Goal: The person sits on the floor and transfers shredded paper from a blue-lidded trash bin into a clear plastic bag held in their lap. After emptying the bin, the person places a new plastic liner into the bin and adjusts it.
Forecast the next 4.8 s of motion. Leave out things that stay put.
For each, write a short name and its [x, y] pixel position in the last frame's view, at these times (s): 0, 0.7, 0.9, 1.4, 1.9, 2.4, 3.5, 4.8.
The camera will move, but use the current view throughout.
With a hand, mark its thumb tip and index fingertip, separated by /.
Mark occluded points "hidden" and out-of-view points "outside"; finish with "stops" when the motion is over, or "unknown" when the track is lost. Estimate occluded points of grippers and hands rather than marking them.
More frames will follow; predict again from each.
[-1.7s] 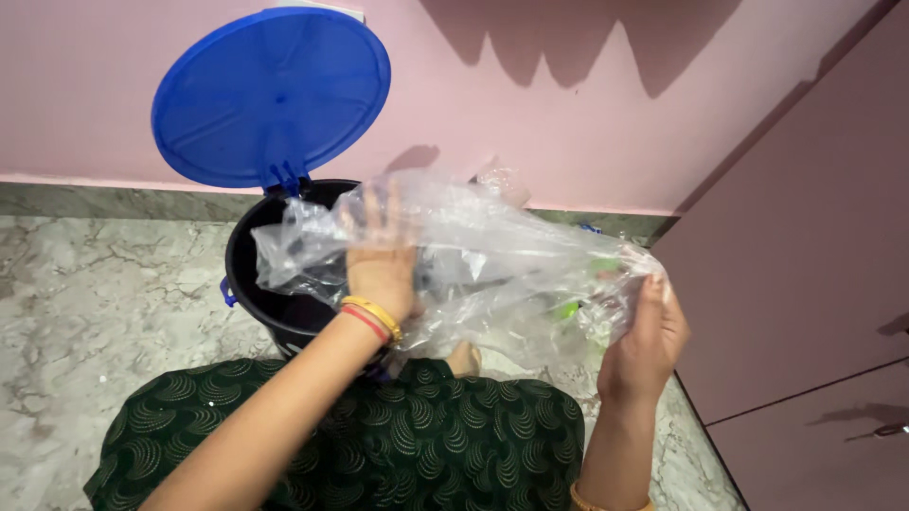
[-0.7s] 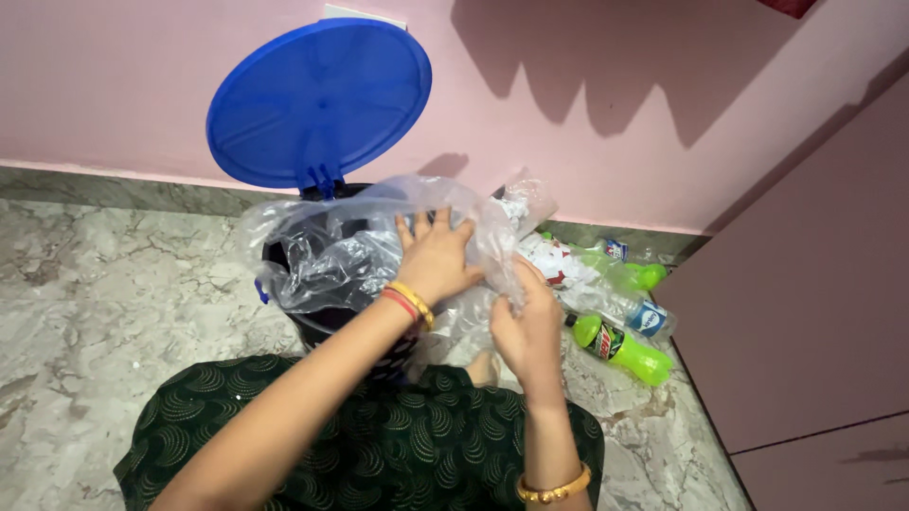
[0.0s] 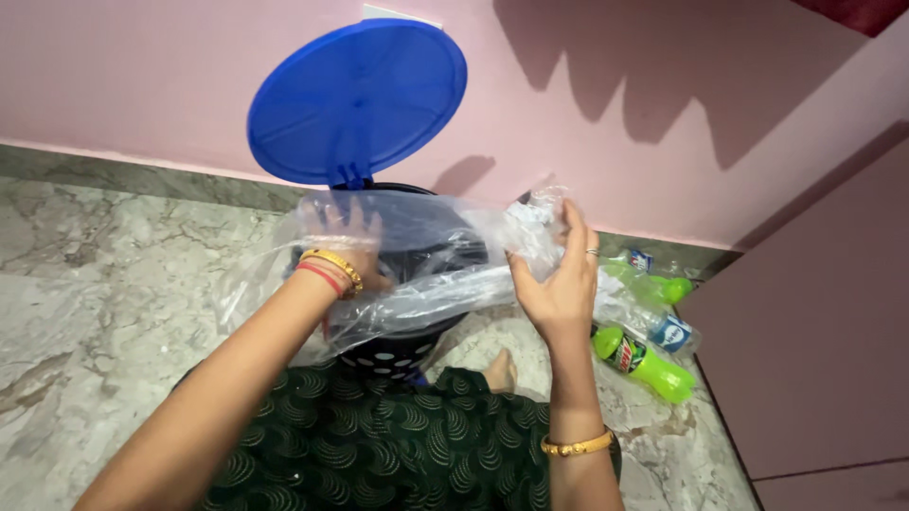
clear plastic bin liner: [405, 270] [406, 272] [401, 281] [404, 289] [407, 284] [404, 290] [409, 263] [397, 280]
left hand: [389, 294]/[373, 212] [437, 258]/[436, 237] [468, 275]/[444, 195] [385, 264]/[378, 225] [423, 278]/[413, 240] [437, 281]/[437, 266] [360, 280]/[400, 252] [350, 249]/[356, 222]
right hand: [514, 255]/[570, 198] [557, 284]/[577, 238] [539, 319]/[540, 283] [559, 325]/[567, 291] [566, 323]/[570, 288] [555, 329]/[562, 281] [461, 289]/[524, 208] [460, 222]/[451, 201]

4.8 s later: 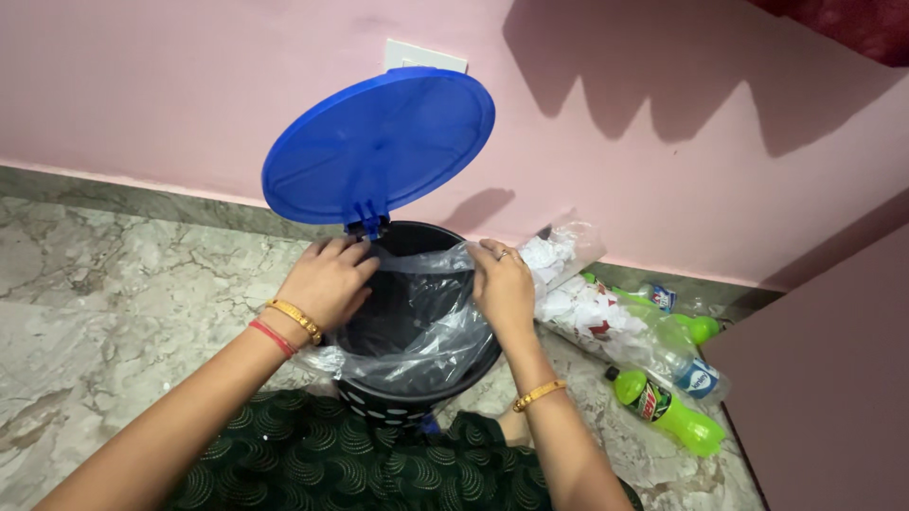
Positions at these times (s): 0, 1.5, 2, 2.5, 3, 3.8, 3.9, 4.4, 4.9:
clear plastic bin liner: [412, 324] [404, 313] [406, 313] [399, 304] [403, 305] [403, 306] [404, 301] [401, 300] [402, 310]
left hand: [366, 290]/[372, 264] [336, 246]/[333, 231] [324, 247]/[308, 240] [410, 340]/[404, 317] [404, 354]/[405, 341] [361, 395]/[369, 389] [354, 391]/[361, 381] [300, 277]/[279, 275] [298, 245]/[296, 251]
right hand: [479, 265]/[470, 243] [441, 225]/[446, 233] [505, 262]/[504, 251] [501, 286]/[496, 271] [510, 325]/[512, 317] [482, 367]/[485, 361] [477, 369]/[481, 364] [495, 295]/[507, 282] [463, 237]/[467, 233]

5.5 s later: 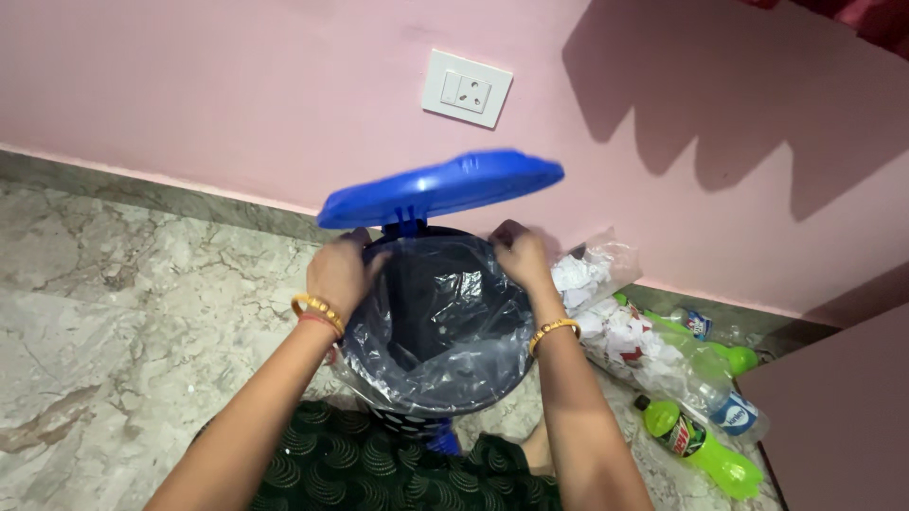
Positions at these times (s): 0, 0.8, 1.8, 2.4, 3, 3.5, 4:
left hand: [383, 247]/[364, 247] [382, 240]/[375, 247] [379, 256]/[391, 271] [340, 295]/[328, 293] [327, 324]/[318, 321] [488, 432]/[452, 412] [424, 436]/[453, 409]
right hand: [494, 240]/[495, 235] [504, 253]/[510, 255] [488, 256]/[484, 263] [539, 288]/[539, 313] [520, 363]/[523, 353] [533, 354]/[530, 372] [524, 384]/[523, 394]

